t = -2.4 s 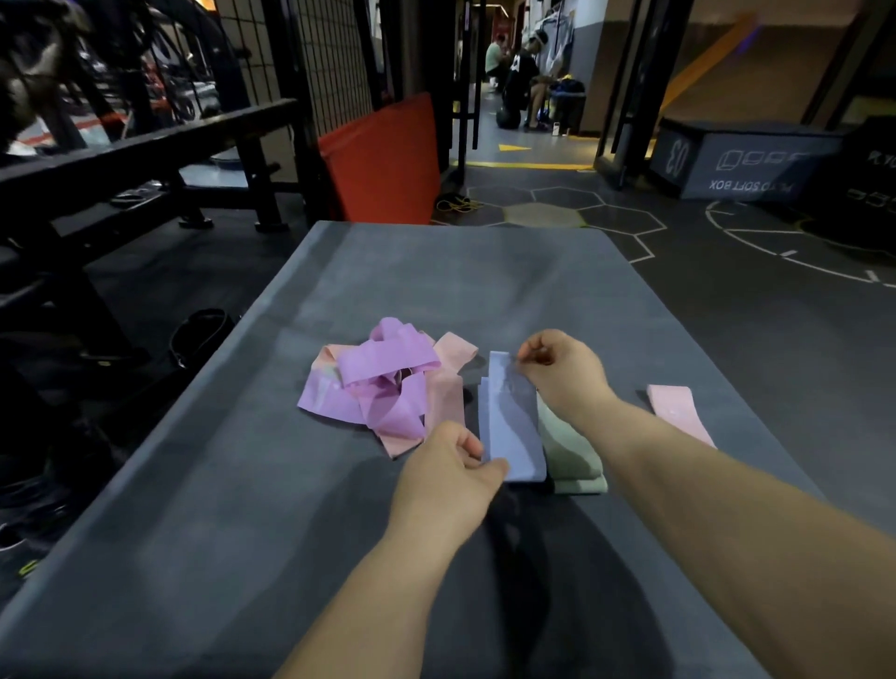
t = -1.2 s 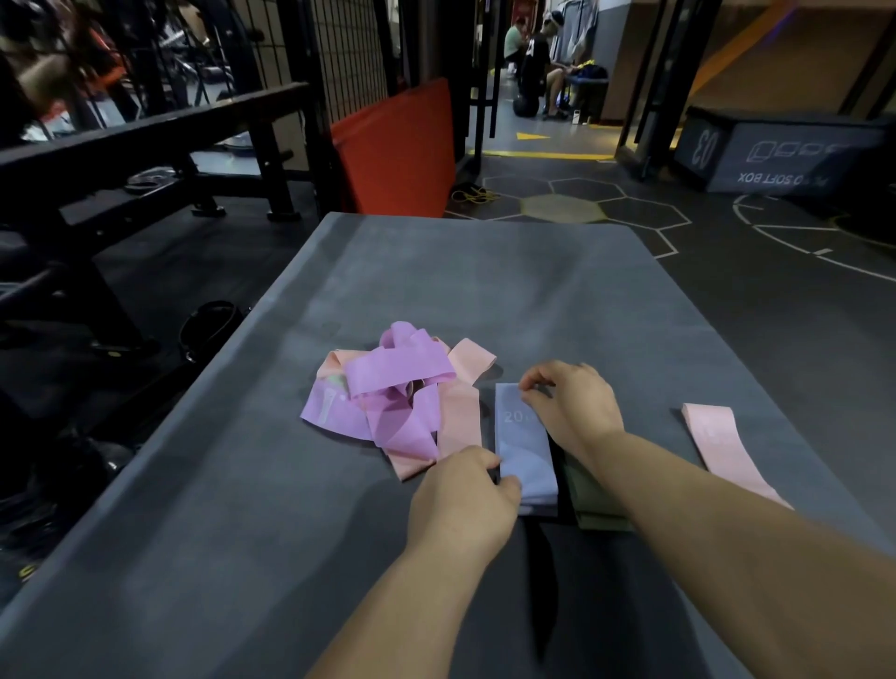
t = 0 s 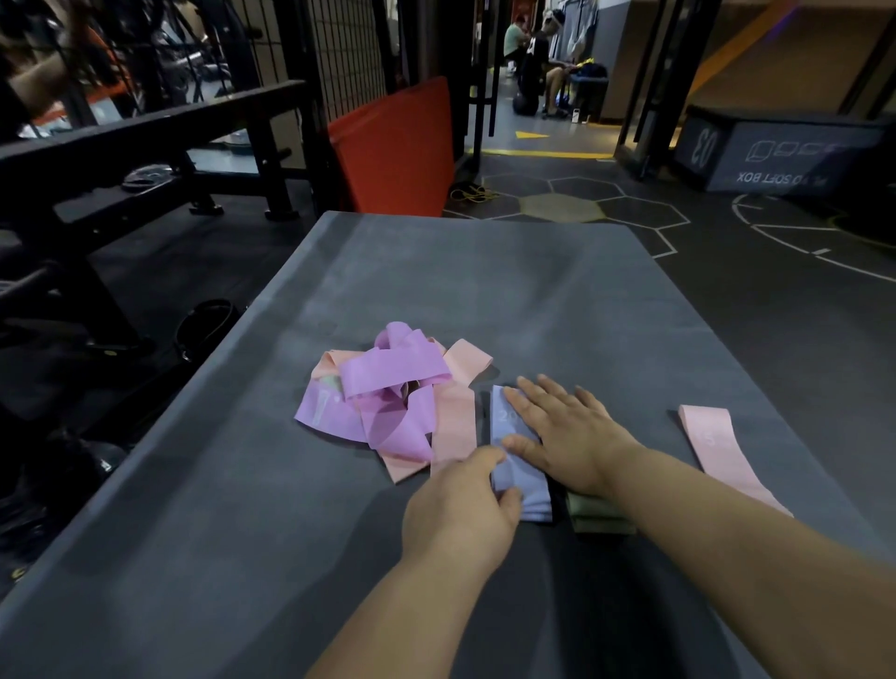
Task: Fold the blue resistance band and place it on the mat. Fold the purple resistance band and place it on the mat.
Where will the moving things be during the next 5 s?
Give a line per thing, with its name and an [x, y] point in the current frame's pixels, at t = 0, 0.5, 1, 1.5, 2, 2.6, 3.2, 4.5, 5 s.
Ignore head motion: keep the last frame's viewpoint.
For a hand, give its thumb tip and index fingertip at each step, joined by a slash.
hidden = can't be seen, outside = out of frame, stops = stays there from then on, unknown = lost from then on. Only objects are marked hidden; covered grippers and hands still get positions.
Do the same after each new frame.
purple resistance band: [396, 385] [396, 385] [396, 385] [396, 385] [392, 397] [415, 480] [492, 539] [537, 598] [637, 608]
left hand: [514, 477]/[504, 438] [512, 477]/[502, 436] [509, 471]/[502, 444] [427, 446]/[419, 464] [374, 449]/[379, 467] [412, 496]/[439, 503] [412, 525]/[399, 516] [440, 565]/[451, 516] [508, 604]/[515, 594]
right hand: [506, 436]/[504, 381] [519, 434]/[506, 378] [508, 424]/[508, 381] [488, 406]/[477, 374] [391, 447]/[406, 445] [427, 579]/[423, 517] [622, 618]/[623, 614] [628, 607]/[610, 581] [504, 638]/[518, 613]

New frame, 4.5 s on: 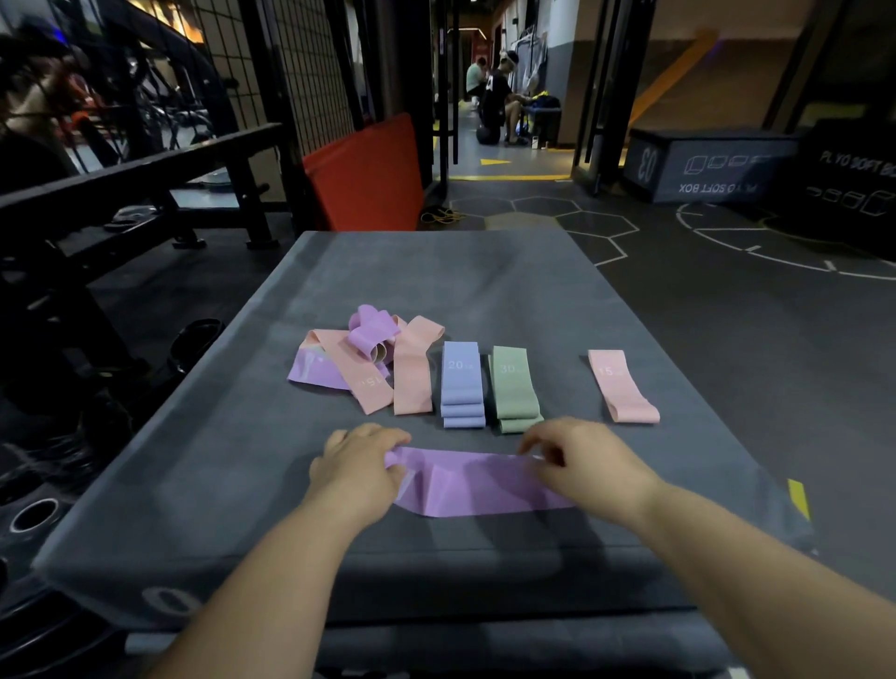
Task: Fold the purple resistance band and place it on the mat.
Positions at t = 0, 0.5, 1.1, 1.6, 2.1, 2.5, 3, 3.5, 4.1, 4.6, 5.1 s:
purple resistance band: [476, 483] [546, 477] [513, 467] [509, 476] [498, 473] [498, 483] [499, 481] [489, 443] [473, 480] [472, 483] [482, 483]
left hand: [399, 451]/[408, 423] [448, 472]/[452, 464] [462, 470]/[450, 470] [448, 462]/[402, 476] [421, 448]/[359, 464] [390, 472]/[381, 467] [358, 476]/[356, 474] [362, 443]/[363, 439] [349, 476]/[329, 461] [347, 457]/[336, 458] [430, 449]/[420, 416]
right hand: [525, 457]/[516, 447] [442, 485]/[455, 476] [558, 446]/[562, 436] [601, 454]/[593, 439] [622, 463]/[620, 465] [616, 470]/[616, 477] [617, 472]/[622, 477] [617, 435]/[610, 439] [595, 491]/[599, 471] [587, 497]/[600, 484] [508, 445]/[490, 421]

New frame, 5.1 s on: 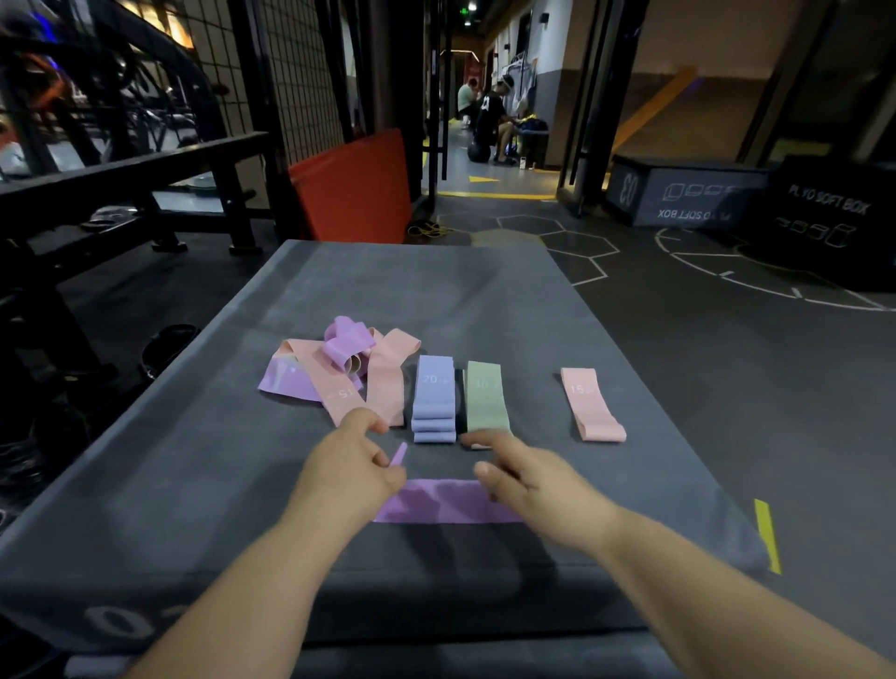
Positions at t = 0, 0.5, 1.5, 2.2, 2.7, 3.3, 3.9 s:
purple resistance band: [448, 500] [465, 491] [513, 497] [518, 500] [511, 494] [552, 446] [556, 392]
left hand: [397, 464]/[388, 430] [469, 507]/[448, 426] [460, 513]/[461, 465] [477, 493]/[461, 489] [446, 485]/[461, 456] [510, 476]/[513, 476] [544, 426]/[546, 420]
right hand: [474, 461]/[457, 437] [468, 448]/[464, 475] [567, 491]/[559, 469] [564, 499]/[573, 496] [569, 482]/[572, 478] [595, 409]/[600, 407] [566, 358]/[552, 360]

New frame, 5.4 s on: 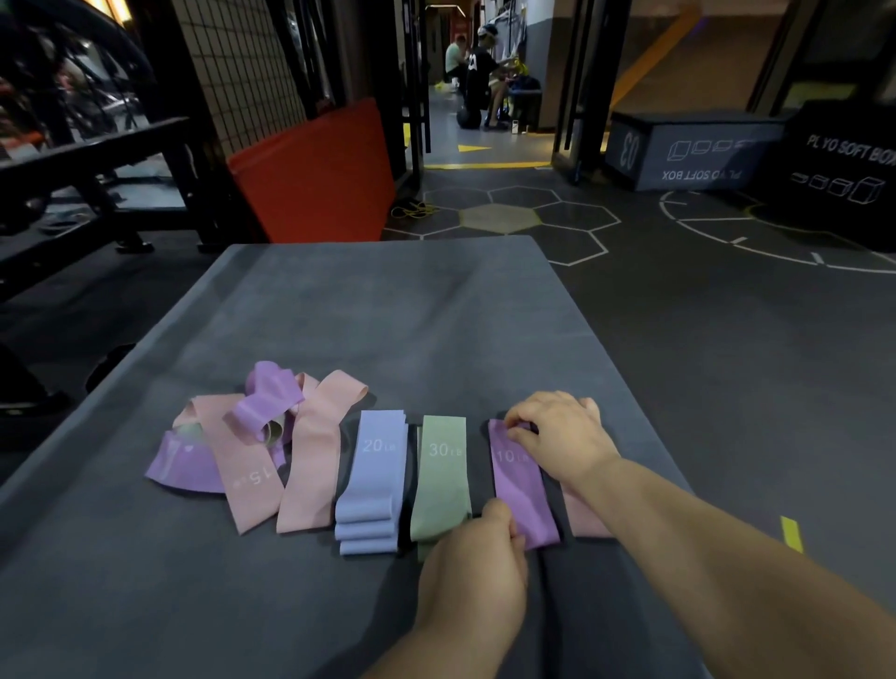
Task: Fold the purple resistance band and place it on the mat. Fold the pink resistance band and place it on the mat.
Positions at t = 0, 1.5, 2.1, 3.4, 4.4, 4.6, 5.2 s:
pink resistance band: [315, 452] [298, 443] [258, 556] [380, 640] [391, 649] [395, 655] [431, 659]
left hand: [515, 522]/[508, 526] [222, 558]/[240, 589] [261, 592]/[277, 585] [183, 651]/[178, 673] [191, 661]/[174, 659] [253, 658]/[222, 624] outside/[374, 587]
right hand: [509, 420]/[501, 419] [255, 524]/[267, 518] outside [549, 670]/[513, 664] [544, 673]/[511, 660] [485, 664]/[461, 622] [412, 664]/[400, 674]

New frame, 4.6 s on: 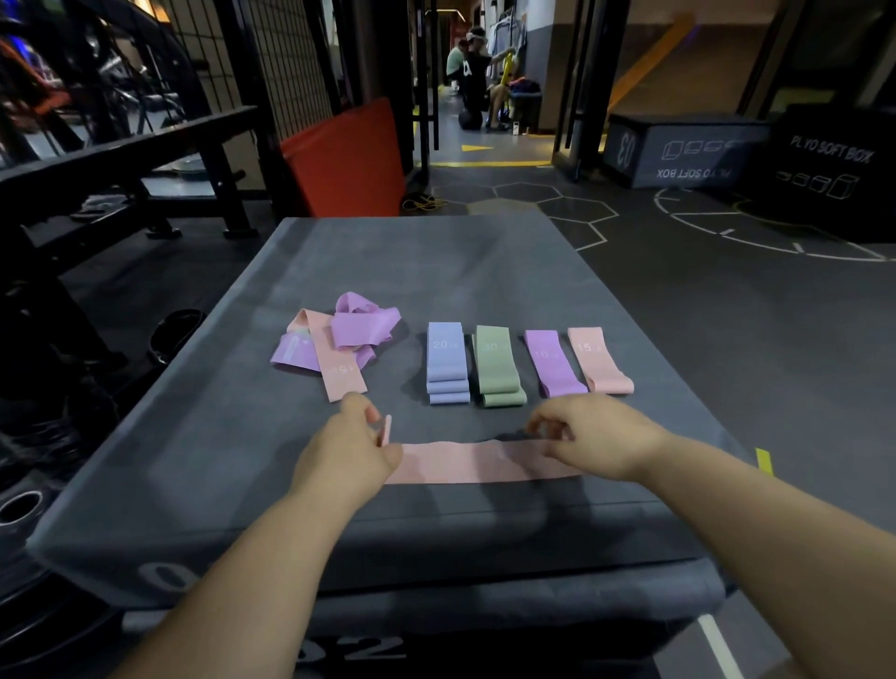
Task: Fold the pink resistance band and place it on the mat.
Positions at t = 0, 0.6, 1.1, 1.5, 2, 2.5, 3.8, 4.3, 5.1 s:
pink resistance band: [473, 461] [502, 450] [524, 447] [533, 455] [535, 457] [531, 455] [524, 440] [539, 403] [602, 344]
left hand: [392, 438]/[371, 417] [508, 470]/[470, 393] [482, 461]/[474, 401] [489, 468]/[475, 440] [488, 449]/[478, 448] [475, 458]/[471, 425] [480, 457]/[488, 434] [509, 435]/[510, 435] [602, 365]/[586, 361]
right hand: [541, 441]/[523, 425] [501, 425]/[495, 428] [575, 434]/[553, 410] [585, 446]/[572, 424] [590, 450]/[589, 448] [589, 449]/[579, 442] [567, 414]/[569, 390] [574, 370]/[564, 360] [607, 326]/[591, 301]

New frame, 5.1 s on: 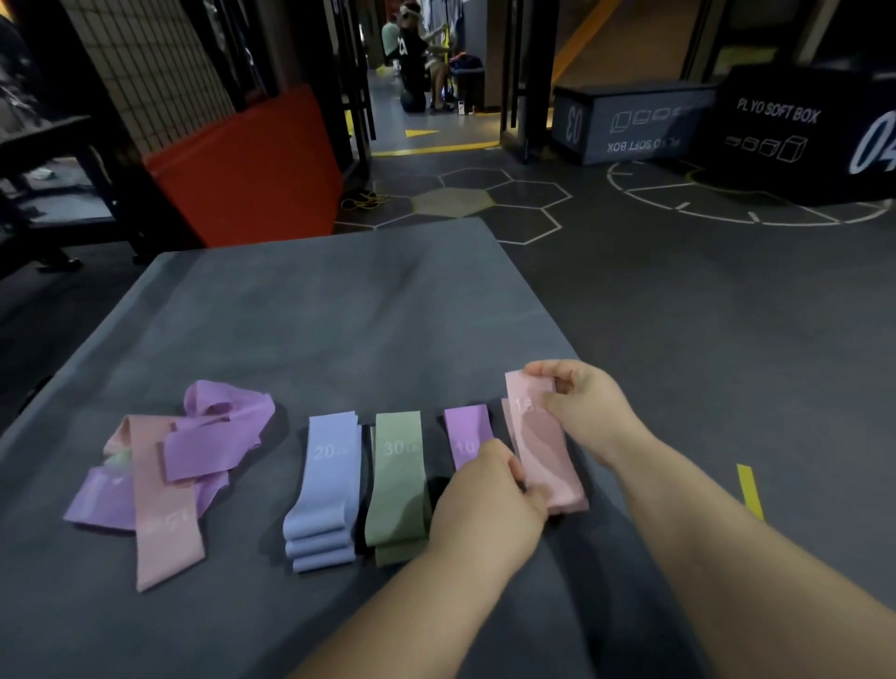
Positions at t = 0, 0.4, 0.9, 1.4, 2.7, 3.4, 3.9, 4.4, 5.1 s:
pink resistance band: [542, 441] [544, 456] [544, 461] [543, 462] [544, 465] [537, 454] stops
pink resistance band: [162, 497] [162, 497] [162, 497] [162, 497] [162, 497] [162, 497] [162, 497] [159, 497] [152, 576]
left hand: [541, 482]/[520, 477] [532, 486]/[525, 467] [532, 498]/[527, 475] [541, 490]/[528, 477] [537, 491]/[528, 469] [487, 483]/[474, 470] [165, 562]/[158, 546] [124, 644]/[174, 619] [142, 631]/[101, 639]
right hand: [550, 399]/[526, 368] [557, 420]/[521, 391] [548, 423]/[516, 400] [530, 421]/[513, 402] [532, 421]/[513, 390] [528, 404]/[513, 383] [343, 529]/[331, 523] [177, 566]/[186, 564] outside

